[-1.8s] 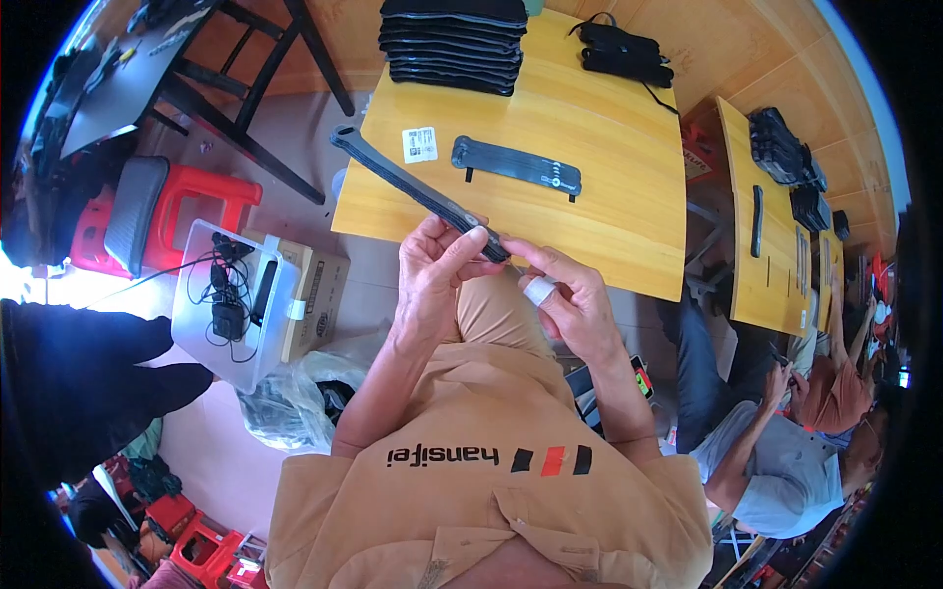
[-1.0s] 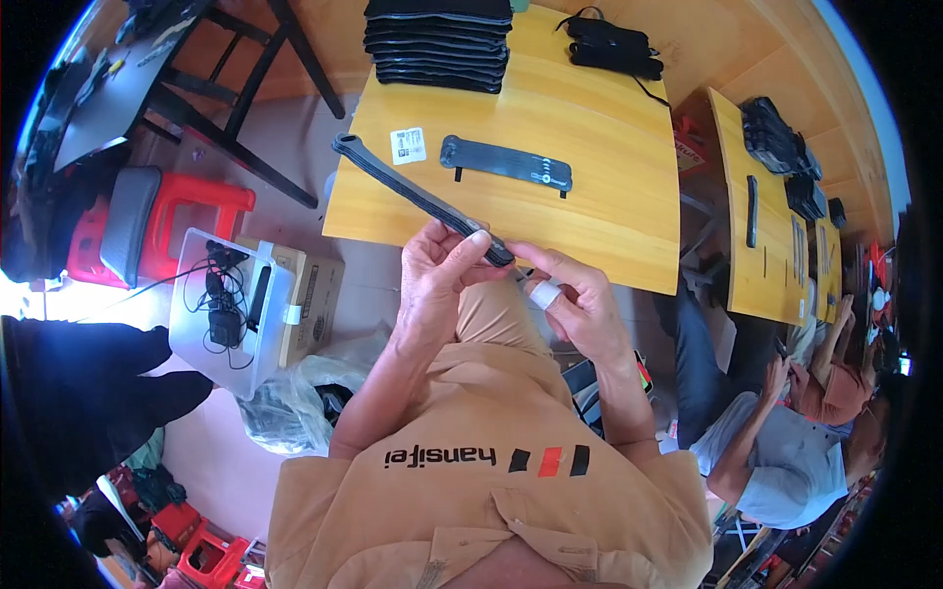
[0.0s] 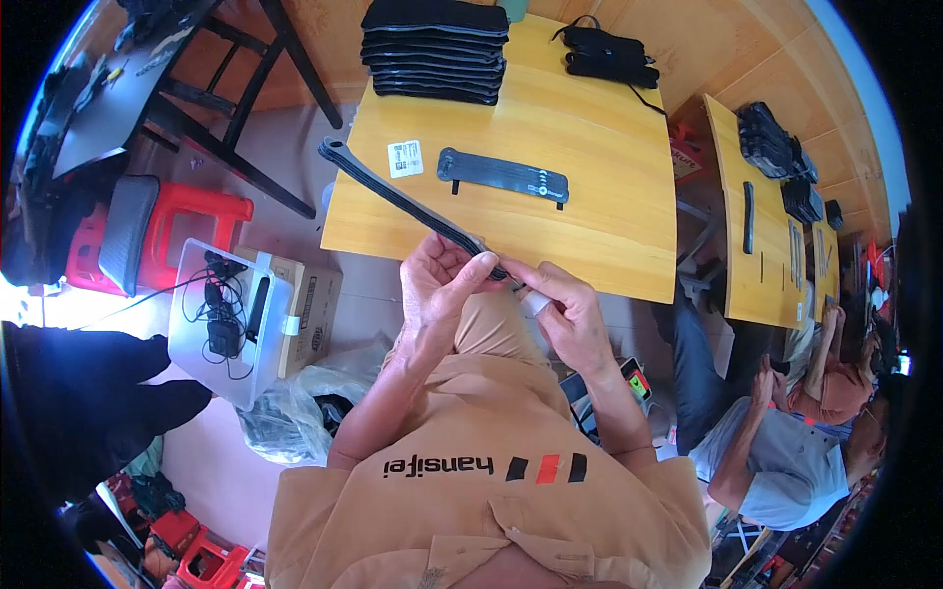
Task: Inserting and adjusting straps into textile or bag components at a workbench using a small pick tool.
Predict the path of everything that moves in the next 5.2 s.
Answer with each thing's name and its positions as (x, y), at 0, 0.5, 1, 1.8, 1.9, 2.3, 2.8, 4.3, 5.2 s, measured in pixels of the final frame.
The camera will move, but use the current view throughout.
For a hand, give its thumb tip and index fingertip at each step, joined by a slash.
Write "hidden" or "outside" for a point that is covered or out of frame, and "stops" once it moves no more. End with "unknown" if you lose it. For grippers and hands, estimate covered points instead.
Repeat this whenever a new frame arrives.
bunch of black straps: (411, 205) (404, 200) (424, 200) (409, 201) (413, 202) (397, 188) (419, 191) (494, 245) (487, 227)
yellow-handled pick tool: (523, 289) (524, 280) (519, 290) (520, 318) (521, 320) (507, 298) (522, 325) (546, 318) (633, 304)
left hand: (489, 255)/(479, 242) (493, 252)/(481, 239) (491, 259)/(482, 276) (476, 260)/(474, 287) (474, 259)/(474, 286) (483, 265)/(470, 287) (478, 261)/(471, 287) (504, 309)/(496, 330) (494, 281)/(502, 307)
right hand: (526, 296)/(508, 262) (525, 291)/(506, 257) (522, 293)/(502, 258) (514, 299)/(493, 267) (513, 305)/(488, 276) (508, 293)/(488, 262) (513, 291)/(484, 265) (529, 315)/(531, 332) (517, 300)/(523, 316)

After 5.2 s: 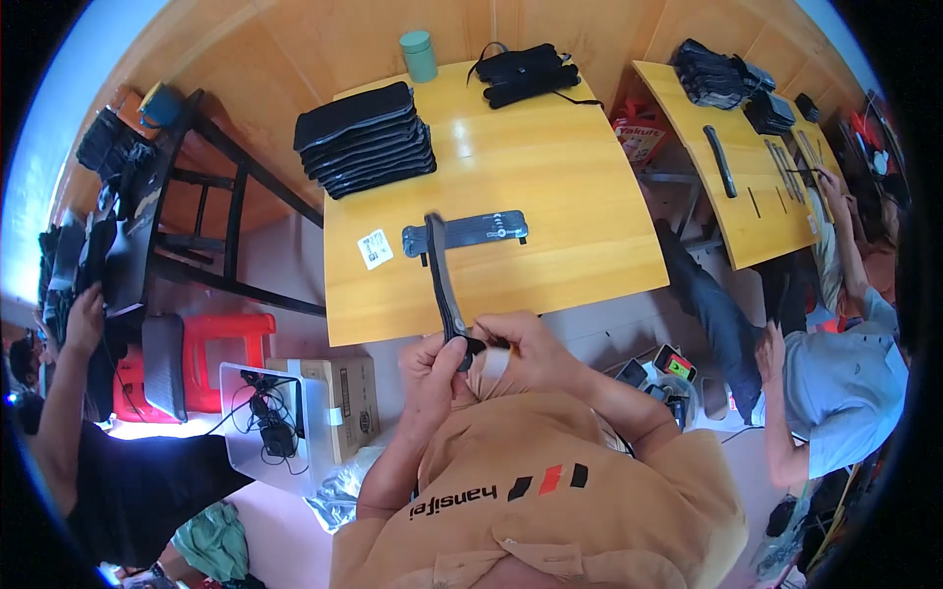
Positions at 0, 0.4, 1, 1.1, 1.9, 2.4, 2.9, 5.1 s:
bunch of black straps: (443, 292) (471, 360) (371, 283) (371, 281) (372, 267) stops
black strap with white logo: hidden (586, 265) (572, 148) (563, 150) (469, 347) (464, 269) (463, 243) (466, 243)
yellow-handled pick tool: (602, 311) (634, 293) (603, 299) (597, 300) (555, 308) (565, 264) (555, 243) (554, 235)
left hand: (458, 339)/(475, 357) (399, 395)/(395, 420) (371, 319)/(385, 342) (375, 316)/(395, 338) (471, 357)/(471, 351) (414, 278)/(415, 280) (410, 252)/(409, 252) (412, 250)/(410, 254)
right hand: (476, 350)/(490, 361) (654, 214)/(634, 218) (643, 190)/(636, 171) (649, 191)/(641, 164) (524, 321)/(513, 306) (534, 258)/(532, 255) (529, 237)/(527, 233) (529, 236)/(529, 232)

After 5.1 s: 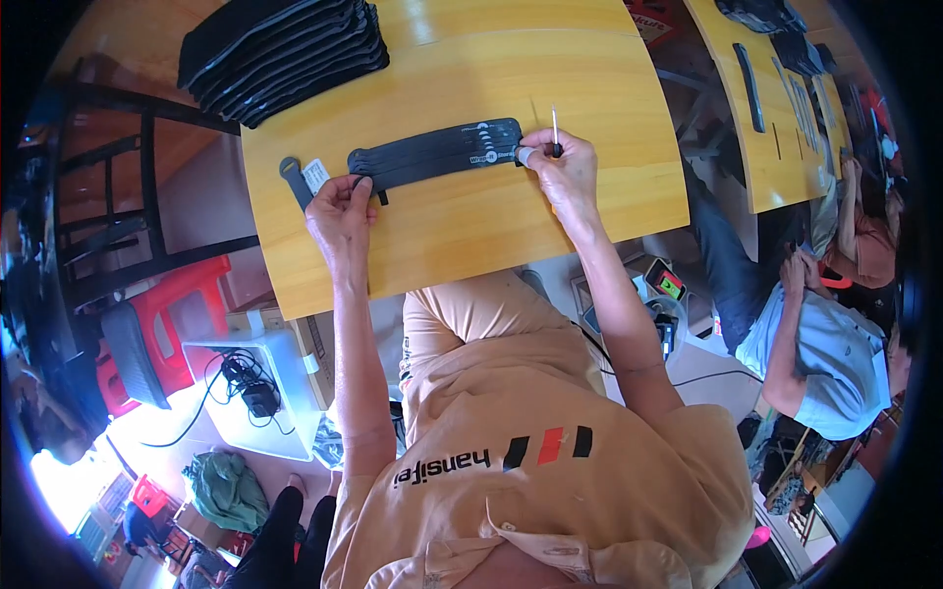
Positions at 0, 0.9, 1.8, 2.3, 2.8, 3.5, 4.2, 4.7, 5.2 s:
bunch of black straps: (306, 202) (306, 202) (306, 202) (306, 202) (313, 244) (331, 273) (321, 288) (322, 290) (304, 298)
yellow-handled pick tool: (557, 152) (551, 139) (537, 149) (568, 152) (569, 162) (504, 339) (481, 351) stops
left hand: (365, 179)/(363, 183) (362, 172)/(342, 174) (517, 201)/(481, 138) (427, 201)/(368, 164) (345, 260)/(329, 254) (372, 291)/(392, 263) (369, 309)/(387, 276) (370, 313)/(388, 278) (378, 322)/(384, 285)
right hand: (523, 152)/(523, 146) (521, 146)/(522, 144) (529, 142)/(520, 124) (546, 133)/(538, 122) (547, 143)/(537, 135) (472, 314)/(437, 299) (486, 341)/(436, 325) (484, 348)/(441, 323) (489, 349)/(439, 323)

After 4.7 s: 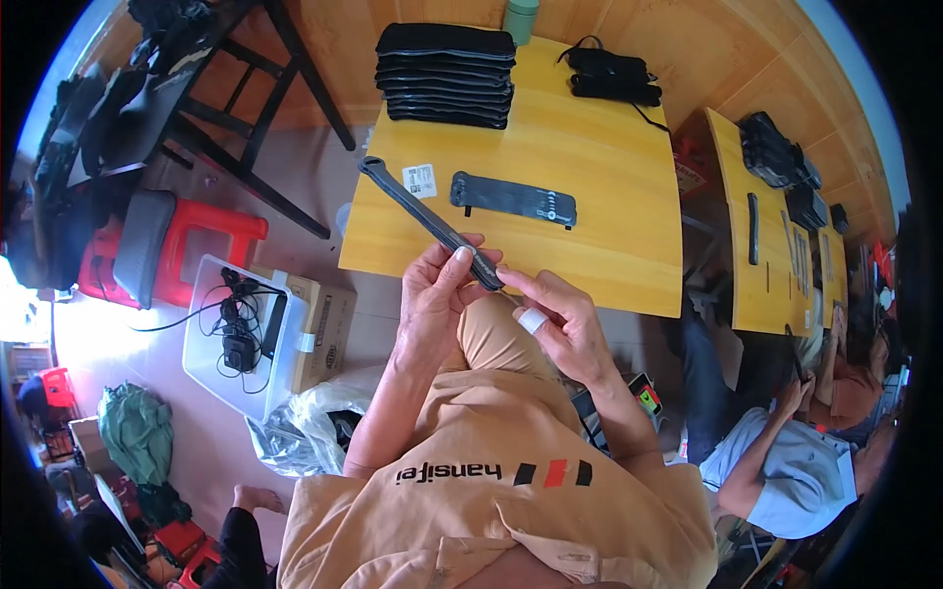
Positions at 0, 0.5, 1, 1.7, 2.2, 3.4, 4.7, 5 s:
bunch of black straps: (430, 221) (417, 218) (415, 220) (429, 230) (420, 212) (430, 207) (490, 250) (490, 350)
yellow-handled pick tool: (525, 306) (525, 311) (543, 307) (535, 318) (530, 314) (522, 329) (524, 323) (651, 300)
left hand: (459, 249)/(477, 237) (464, 255)/(473, 239) (479, 258)/(476, 241) (488, 277)/(485, 287) (476, 273)/(475, 302) (457, 263)/(457, 299) (480, 300)/(457, 336) (407, 381)/(381, 399)
right hand: (523, 314)/(507, 274) (525, 318)/(504, 274) (529, 309)/(508, 273) (523, 309)/(501, 278) (505, 310)/(487, 275) (499, 299)/(472, 271) (490, 325)/(515, 335) (696, 237)/(678, 233)

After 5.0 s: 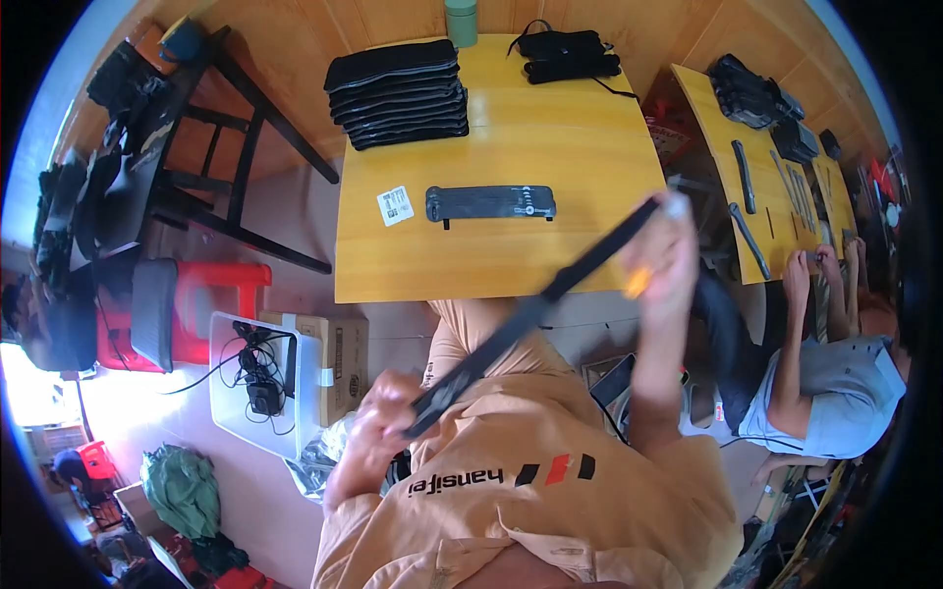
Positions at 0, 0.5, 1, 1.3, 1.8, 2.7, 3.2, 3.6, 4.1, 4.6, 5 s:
bunch of black straps: (479, 361) (367, 306) (363, 258) (370, 246) stops
black strap with white logo: (601, 253) (736, 152) (632, 168) (644, 197) (506, 314) (491, 222) stops
yellow-handled pick tool: (641, 277) (733, 213) (714, 237) (707, 251) (599, 290) (584, 226) (580, 222) stops
left hand: (406, 403)/(387, 423) (343, 367)/(345, 393) (393, 294)/(402, 311) (400, 297)/(408, 313) (506, 314)/(499, 290) (430, 223)/(431, 222) stops
right hand: (675, 203)/(655, 203) (742, 164)/(735, 182) (704, 192)/(695, 178) (695, 208)/(681, 191) (570, 294)/(552, 281) (558, 220)/(556, 214) stops

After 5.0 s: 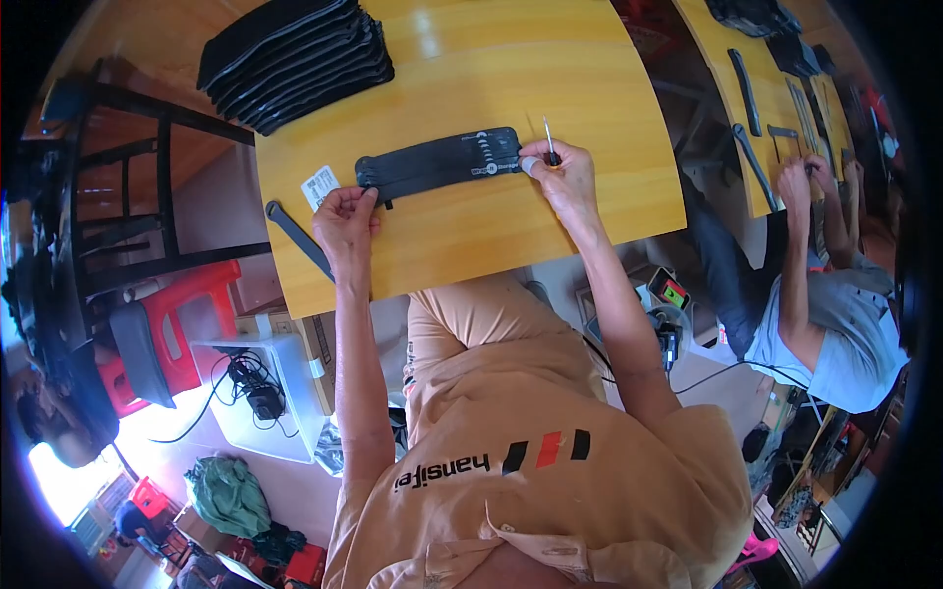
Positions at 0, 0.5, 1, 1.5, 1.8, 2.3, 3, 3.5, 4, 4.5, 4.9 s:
bunch of black straps: (308, 246) (308, 246) (308, 246) (315, 253) (320, 244) (328, 286) (315, 295) (314, 299) (314, 299) (307, 301) (305, 303)
yellow-handled pick tool: (553, 159) (547, 159) (542, 155) (585, 197) (577, 215) (455, 330) (474, 301) (466, 333) (465, 349) (466, 344) (472, 339)
left hand: (371, 190)/(367, 194) (373, 188)/(368, 195) (372, 185)/(360, 192) (323, 224)/(309, 224) (342, 257)/(318, 263) (369, 288)/(371, 283) (352, 301)/(370, 284) (352, 309)/(371, 290) (372, 311)/(382, 291) (381, 314)/(383, 293) (390, 314)/(387, 295)
right hand: (527, 160)/(523, 156) (526, 162)/(523, 155) (526, 156)/(525, 153) (572, 158)/(564, 155) (563, 190)/(550, 190) (416, 309)/(405, 294) (466, 299)/(434, 283) (460, 329)/(418, 300) (462, 346)/(415, 318) (467, 343)/(420, 316) (469, 339)/(424, 319)

